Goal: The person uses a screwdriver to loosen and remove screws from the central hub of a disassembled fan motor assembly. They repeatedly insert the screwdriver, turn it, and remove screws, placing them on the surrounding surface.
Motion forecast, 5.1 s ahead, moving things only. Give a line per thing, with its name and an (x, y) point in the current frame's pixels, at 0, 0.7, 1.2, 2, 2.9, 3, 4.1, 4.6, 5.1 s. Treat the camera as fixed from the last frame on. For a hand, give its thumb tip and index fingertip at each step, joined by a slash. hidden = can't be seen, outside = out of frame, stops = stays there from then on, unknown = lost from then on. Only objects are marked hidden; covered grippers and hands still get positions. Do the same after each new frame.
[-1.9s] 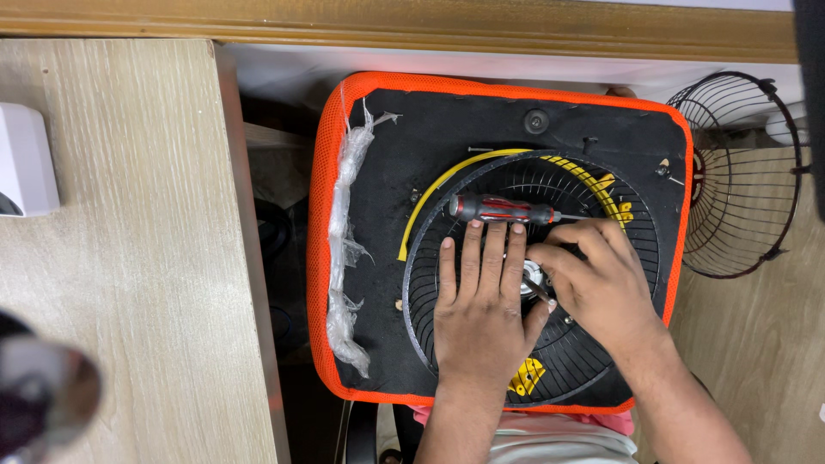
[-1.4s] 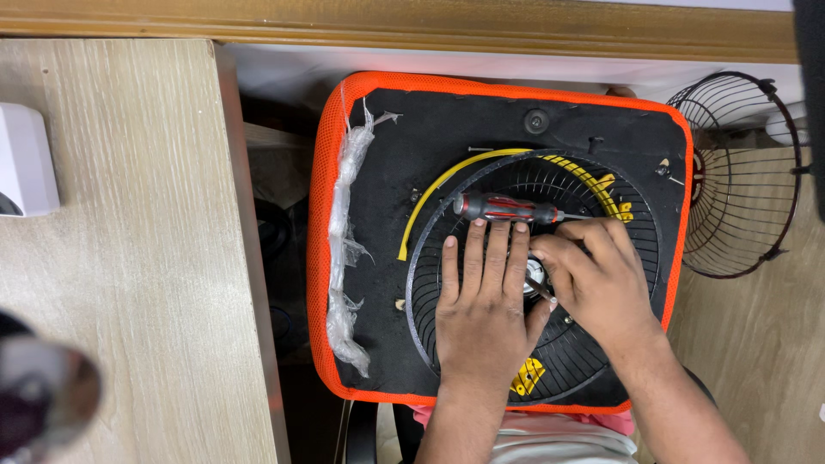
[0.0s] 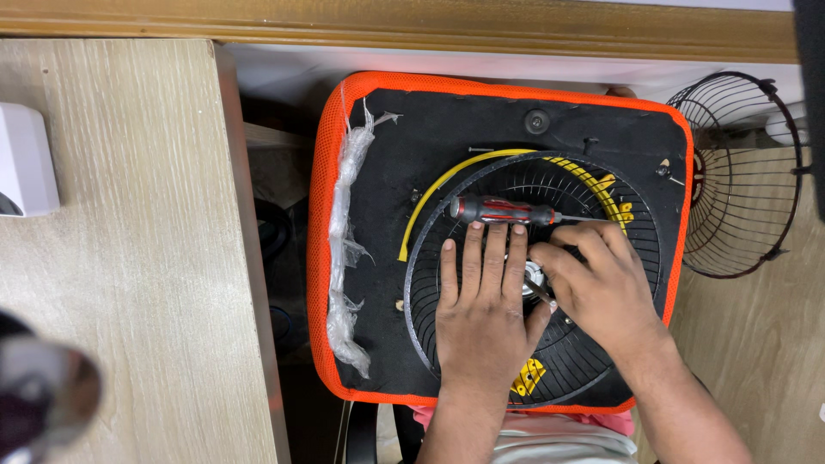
red and gray screwdriver: (513, 211) (513, 211) (513, 211) (532, 224) (680, 267) (672, 280) (619, 271) (599, 289) (579, 303)
black wire fan guard with motor hub: (531, 278) (523, 279) (529, 282) (538, 285) (532, 282) (530, 284) (514, 279) stops
left hand: (555, 304)/(516, 229) (544, 302)/(506, 230) (549, 304)/(513, 230) (555, 297)/(528, 237) (537, 287)/(526, 248) (535, 294)/(526, 253) (522, 284)/(510, 253) (550, 308)/(496, 224) (547, 308)/(487, 224)
right hand: (551, 265)/(537, 251) (530, 260)/(528, 246) (542, 269)/(530, 254) (571, 239)/(574, 227) (585, 263)/(585, 251) (579, 270)/(580, 260) (539, 270)/(529, 253) (531, 278)/(521, 259) (517, 282)/(515, 265)

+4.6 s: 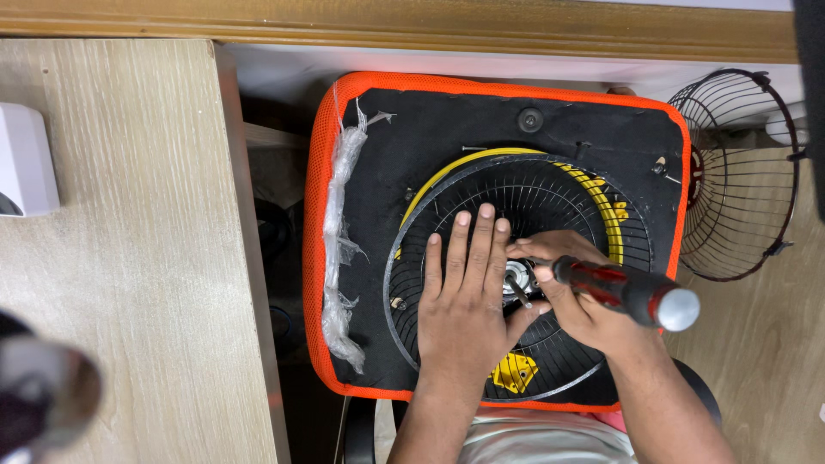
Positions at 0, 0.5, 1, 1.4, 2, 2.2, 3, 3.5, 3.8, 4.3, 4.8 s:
red and gray screwdriver: (603, 285) (582, 299) (625, 307) (632, 264) (607, 260) (614, 245) (630, 289) (640, 269) (626, 287) (622, 287) (609, 294)
left hand: (554, 304)/(499, 220) (550, 304)/(490, 220) (551, 301)/(494, 221) (551, 300)/(493, 219) (547, 297)/(491, 219) (533, 287)/(490, 221) stops
right hand: (534, 274)/(524, 256) (521, 279)/(518, 261) (518, 273)/(519, 264) (520, 262)/(526, 251) (519, 266)/(525, 254) (528, 258)/(528, 247) (521, 268)/(519, 252) (522, 263)/(517, 248) (519, 266)/(520, 253) stops

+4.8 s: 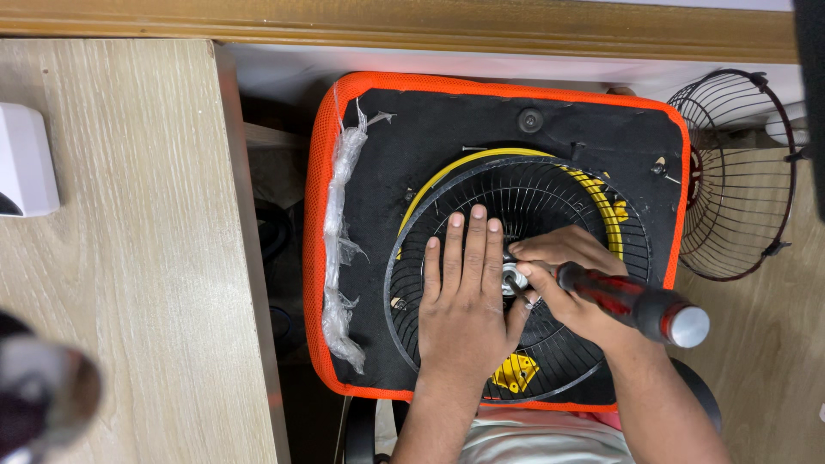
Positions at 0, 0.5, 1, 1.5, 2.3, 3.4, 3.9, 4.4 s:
red and gray screwdriver: (608, 294) (596, 293) (640, 286) (633, 253) (635, 264) (624, 309) (609, 299) (604, 305)
left hand: (535, 288)/(488, 222) (537, 288)/(488, 224) (533, 288)/(487, 223) (499, 299)/(491, 221) (475, 300)/(495, 220) (495, 292)/(506, 236) (502, 304)/(506, 238) (515, 306)/(507, 242)
right hand: (517, 270)/(522, 258) (517, 275)/(521, 261) (526, 269)/(524, 256) (526, 261)/(530, 246) (523, 264)/(530, 256) (519, 316)/(531, 299) (519, 305)/(538, 302) (515, 313)/(535, 306)

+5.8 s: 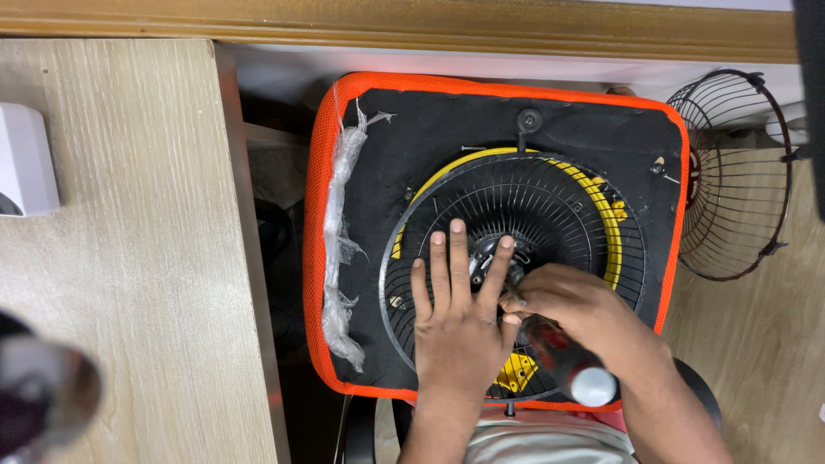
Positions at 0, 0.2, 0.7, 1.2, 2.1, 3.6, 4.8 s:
red and gray screwdriver: (554, 348) (538, 345) (586, 320) (600, 293) (534, 192) (522, 187) (487, 234)
left hand: (517, 303)/(508, 235) (508, 310)/(503, 240) (525, 306)/(506, 243) (528, 302)/(506, 250) (511, 315)/(493, 320) (521, 325)/(512, 304) (505, 305)/(493, 303)
right hand: (526, 322)/(513, 302) (518, 325)/(508, 301) (511, 319)/(525, 308) (518, 313)/(529, 301) (550, 260)/(547, 253) (537, 265)/(538, 243) (545, 276)/(535, 230)

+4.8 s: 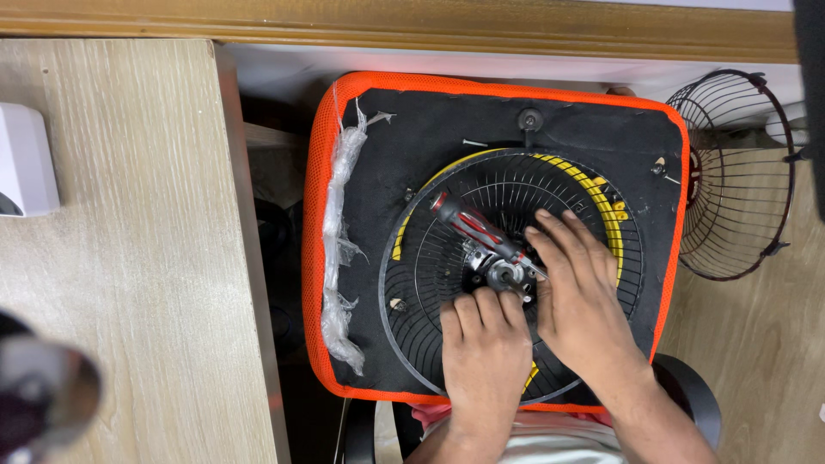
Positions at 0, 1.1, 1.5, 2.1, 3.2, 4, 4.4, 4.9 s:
red and gray screwdriver: (487, 236) (502, 220) (507, 218) (506, 223) (497, 214) (494, 211) (507, 211) (525, 219)
left hand: (505, 307)/(494, 305) (516, 308)/(501, 304) (512, 313)/(508, 307) (530, 306)/(502, 311) (509, 298)/(489, 306) (505, 297)/(493, 313) (507, 297)/(494, 291) (492, 290)/(489, 263)
right hand: (545, 278)/(535, 231) (549, 262)/(538, 229) (558, 259)/(546, 226) (543, 260)/(543, 230) (506, 262)/(481, 230) (508, 259)/(502, 243) (511, 258)/(506, 238) (552, 286)/(529, 249)

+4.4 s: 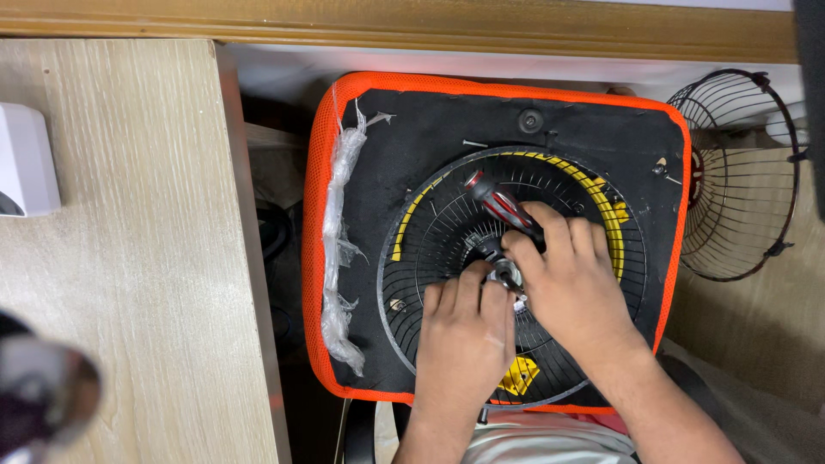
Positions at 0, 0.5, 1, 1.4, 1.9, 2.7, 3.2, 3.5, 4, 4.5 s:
red and gray screwdriver: (511, 213) (529, 220) (545, 209) stops
black wire fan guard with motor hub: (512, 276) (517, 291) (519, 291) (518, 287) (530, 301) (524, 281) stops
left hand: (511, 298)/(497, 292) (495, 291)/(493, 264) (499, 255)/(493, 253) (513, 230)/(488, 237) (527, 237)/(497, 238) (520, 210)/(491, 224) (516, 217)/(484, 218) (513, 226)/(486, 213) (510, 228)/(481, 217) (507, 240)/(484, 221)
right hand: (515, 259)/(509, 239) (556, 287)/(532, 250) (548, 271)/(532, 243) (532, 261)/(525, 250) (540, 284)/(544, 278) (533, 270)/(532, 257) (541, 285)/(524, 257) (542, 272)/(533, 255) (545, 273)/(526, 249) (524, 273)/(527, 258)

